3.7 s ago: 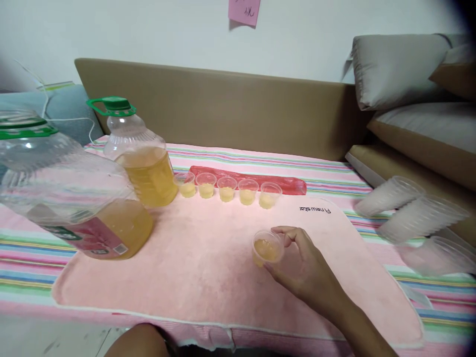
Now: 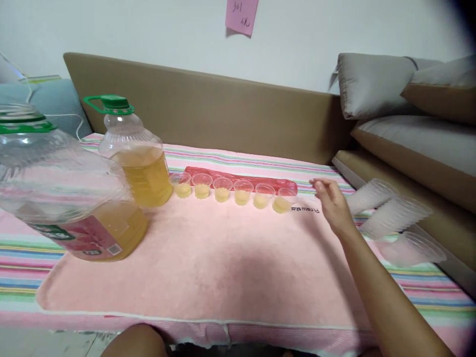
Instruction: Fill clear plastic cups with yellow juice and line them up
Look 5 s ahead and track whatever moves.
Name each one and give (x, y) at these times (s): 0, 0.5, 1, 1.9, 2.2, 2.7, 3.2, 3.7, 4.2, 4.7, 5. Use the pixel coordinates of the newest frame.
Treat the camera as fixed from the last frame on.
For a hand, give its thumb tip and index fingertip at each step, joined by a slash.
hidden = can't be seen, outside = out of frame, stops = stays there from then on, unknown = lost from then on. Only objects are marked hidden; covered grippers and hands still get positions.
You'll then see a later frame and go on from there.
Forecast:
short stack of clear plastic cups: (413, 249) (413, 249) (413, 249) (433, 238) (329, 233) (284, 236) (282, 239) (282, 241) (296, 234) (431, 228) (431, 245)
empty clear plastic cup: hidden hidden hidden hidden hidden hidden hidden hidden (266, 230) (253, 235) (257, 236)
right hand: (316, 183)/(314, 182) (446, 218)/(407, 228) (409, 239)/(459, 245) (412, 242)/outside (324, 247)/(359, 223) (285, 250)/(306, 229) (286, 249)/(299, 233) (288, 251)/(297, 235) (290, 242)/(302, 223) (392, 225)/outside (401, 244)/(475, 258)

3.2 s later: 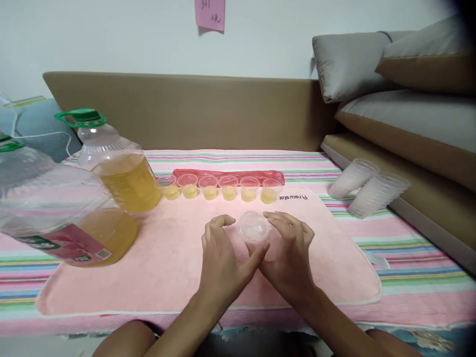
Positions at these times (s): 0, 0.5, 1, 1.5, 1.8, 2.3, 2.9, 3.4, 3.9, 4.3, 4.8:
short stack of clear plastic cups: (254, 228) (253, 229) (266, 221) (397, 201) (406, 218) (391, 222) stops
empty clear plastic cup: hidden hidden (238, 221) (228, 227) (234, 228) (236, 233) (238, 234) (242, 233) (244, 233) (248, 232) (249, 232)
left hand: (262, 242)/(233, 222) (256, 241)/(232, 223) (245, 231)/(216, 216) (236, 231)/(213, 212) (239, 236)/(218, 216) (241, 240)/(223, 221) (242, 242)/(227, 220) (218, 212)/(219, 225) (223, 224)/(224, 231) (230, 228)/(229, 235) (232, 228)/(232, 235)
right hand: (262, 237)/(268, 220) (264, 239)/(266, 222) (268, 230)/(276, 211) (368, 203)/(447, 204) (384, 221)/(451, 225) (379, 222)/(432, 225) (348, 209)/(364, 200) (250, 240)/(267, 219) (240, 239)/(257, 224) (248, 237)/(263, 218) (249, 238)/(261, 218)

